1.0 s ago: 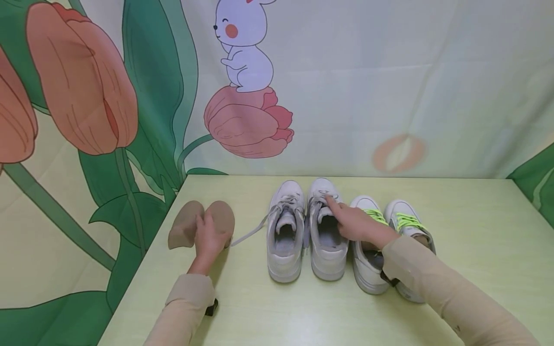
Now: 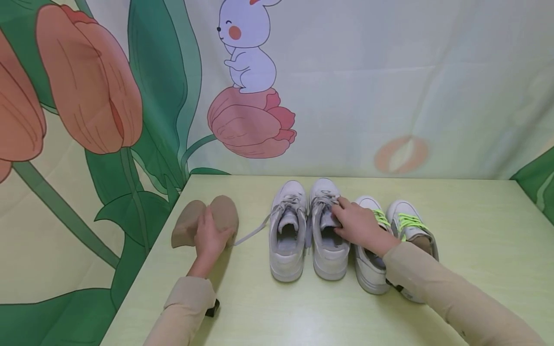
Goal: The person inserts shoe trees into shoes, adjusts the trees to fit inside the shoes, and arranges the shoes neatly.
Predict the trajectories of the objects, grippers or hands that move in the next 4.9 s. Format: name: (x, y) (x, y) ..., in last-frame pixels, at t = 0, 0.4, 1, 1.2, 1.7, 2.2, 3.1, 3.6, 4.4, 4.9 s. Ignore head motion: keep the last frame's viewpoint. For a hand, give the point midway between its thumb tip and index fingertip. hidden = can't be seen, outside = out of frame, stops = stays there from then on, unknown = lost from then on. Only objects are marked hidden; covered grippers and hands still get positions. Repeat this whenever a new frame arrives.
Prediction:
brown cardboard shoe tree: (223, 216) (228, 210) (250, 207) (262, 212) (287, 224) (303, 232) (325, 237) stops
left hand: (222, 212) (225, 207) (244, 206) (254, 212) (277, 223) (290, 229) (310, 229) (315, 226) (315, 232) (312, 236)
right hand: (322, 218) (321, 211) stops

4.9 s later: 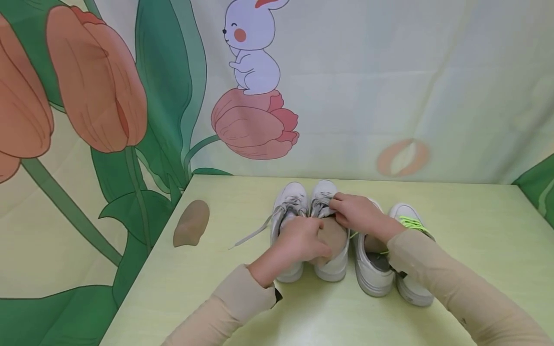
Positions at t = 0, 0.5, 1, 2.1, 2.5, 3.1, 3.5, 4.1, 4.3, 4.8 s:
left hand: (314, 237) (319, 231) (320, 227) (330, 233) (328, 228) (329, 236) (329, 237) (329, 235) (331, 232) (328, 227)

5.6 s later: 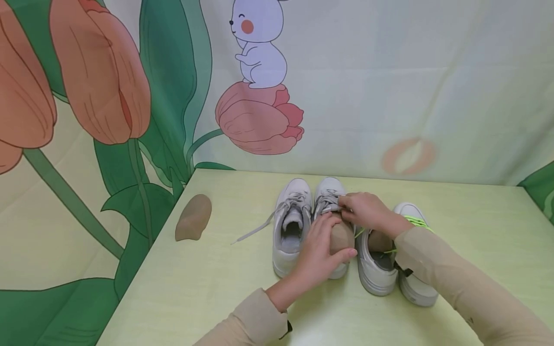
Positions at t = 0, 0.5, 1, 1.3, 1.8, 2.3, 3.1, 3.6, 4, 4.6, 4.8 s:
brown cardboard shoe tree: (341, 234) (339, 229) (338, 228) (340, 229) (341, 227) (341, 224) stops
left hand: (334, 228) (335, 220) (331, 216) (335, 217) (334, 217) stops

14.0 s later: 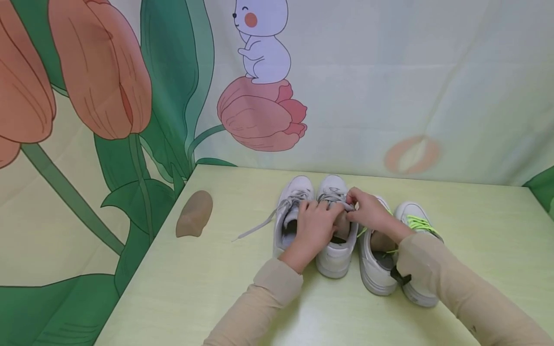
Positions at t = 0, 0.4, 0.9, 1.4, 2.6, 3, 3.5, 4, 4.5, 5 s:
left hand: (327, 213) (326, 213) (326, 214) (326, 211) (325, 211) (323, 211) (326, 211) (318, 205) stops

